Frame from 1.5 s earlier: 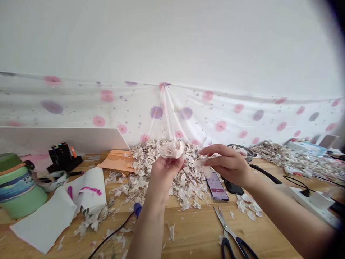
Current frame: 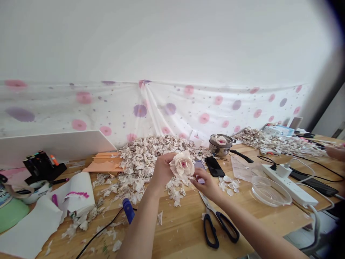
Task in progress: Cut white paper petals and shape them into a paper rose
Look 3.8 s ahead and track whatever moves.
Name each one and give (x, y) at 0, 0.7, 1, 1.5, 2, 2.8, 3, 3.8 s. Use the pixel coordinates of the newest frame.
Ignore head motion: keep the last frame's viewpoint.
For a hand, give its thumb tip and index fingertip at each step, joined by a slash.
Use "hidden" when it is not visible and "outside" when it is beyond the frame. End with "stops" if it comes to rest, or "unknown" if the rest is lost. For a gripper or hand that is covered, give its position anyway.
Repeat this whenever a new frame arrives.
large white paper rose: (183, 165) (195, 169) (198, 169) (225, 145) (233, 137) (240, 137) (234, 142) (206, 139)
left hand: (187, 163)/(187, 164) (197, 169)/(196, 172) (199, 168)/(199, 170) (194, 167)/(192, 155) (185, 161)/(185, 159) (220, 149)/(219, 139) (223, 150)/(225, 146) (211, 150)/(212, 151)
right hand: (192, 179)/(188, 176) (193, 174)/(192, 171) (193, 170)/(194, 172) (219, 148)/(220, 147) (232, 137)/(233, 136) (226, 141)/(228, 137) (223, 146)/(224, 140) (236, 154)/(237, 156)

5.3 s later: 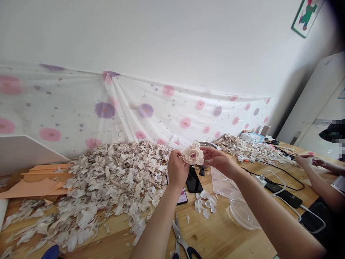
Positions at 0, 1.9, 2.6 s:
metal strainer with black handle: (209, 147) (203, 149) (200, 152)
left hand: (188, 158)/(188, 159) (155, 159)/(157, 157) (155, 159)/(157, 157)
right hand: (206, 160)/(197, 150) (203, 147)/(204, 147) (197, 150)/(197, 147)

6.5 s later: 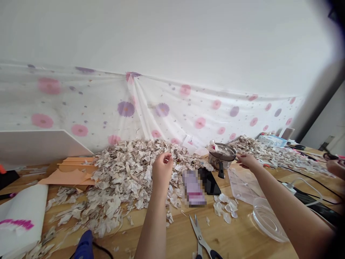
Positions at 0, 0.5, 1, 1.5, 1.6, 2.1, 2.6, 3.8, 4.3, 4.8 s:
large white paper rose: hidden hidden hidden hidden hidden (204, 164) (203, 159) (205, 166) (206, 166) (250, 144)
left hand: (171, 157)/(172, 156) (171, 157)/(171, 156) (170, 157)/(170, 156) (170, 157)/(170, 156) (169, 157)/(170, 156) (171, 158)/(172, 157) (196, 158)/(196, 157) (196, 160)/(198, 167) (198, 162)/(199, 164) (191, 159)/(193, 160)

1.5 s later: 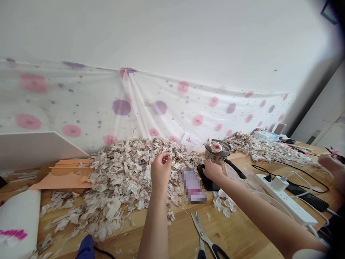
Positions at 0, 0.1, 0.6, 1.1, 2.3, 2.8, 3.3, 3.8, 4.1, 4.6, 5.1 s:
large white paper rose: hidden hidden (204, 161) (205, 158) (206, 164) (207, 165) (250, 141) (231, 146) (228, 149) (226, 151) (226, 152)
left hand: (170, 156)/(171, 155) (170, 156)/(170, 155) (172, 157)/(173, 156) (198, 157)/(197, 156) (197, 159)/(199, 165) (199, 160)/(200, 162) (193, 158)/(194, 158) (191, 159)/(194, 159) (190, 160)/(193, 159) (190, 162)/(194, 162) (190, 163)/(194, 163)
right hand: (203, 169)/(204, 165) (203, 167)/(205, 163) (204, 165)/(206, 159) (203, 164)/(205, 151) (208, 168)/(205, 153) (207, 168)/(206, 152) (250, 141)/(256, 132) (230, 145)/(230, 142) (228, 147)/(226, 145) (225, 147)/(224, 144) (227, 146)/(227, 146)

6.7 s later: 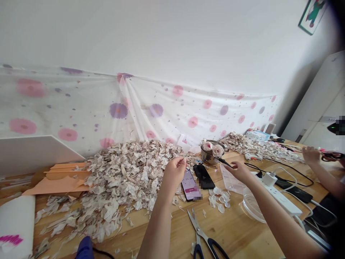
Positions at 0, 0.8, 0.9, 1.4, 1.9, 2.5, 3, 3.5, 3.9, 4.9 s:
large white paper rose: (218, 150) (218, 150) (218, 150) (218, 150) (218, 150) (218, 150) (218, 150) (218, 150) (218, 150) (211, 172)
small paper rose with pink centre: (208, 146) (208, 146) (208, 146) (208, 146) (208, 146) (208, 146) (199, 169) (202, 154) (208, 146) (209, 147)
right hand: (226, 163)/(229, 165) (230, 165)/(231, 166) (229, 161)/(230, 159) (199, 136)/(199, 135) (200, 139)/(201, 139) (211, 139)/(213, 140) (204, 171)/(203, 165) (202, 153)/(202, 151) (207, 142)/(208, 142) (210, 175)/(208, 170)

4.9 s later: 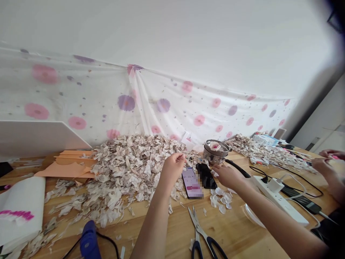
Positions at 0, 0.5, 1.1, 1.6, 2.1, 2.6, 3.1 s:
large white paper rose: (215, 172) (220, 167) (227, 151) (225, 151) stops
right hand: (213, 175)/(212, 170) (215, 165)/(216, 164) (224, 147)/(223, 147) (226, 147)/(224, 144) (221, 147)/(219, 144) (201, 166)/(202, 162) (200, 165)/(201, 160)

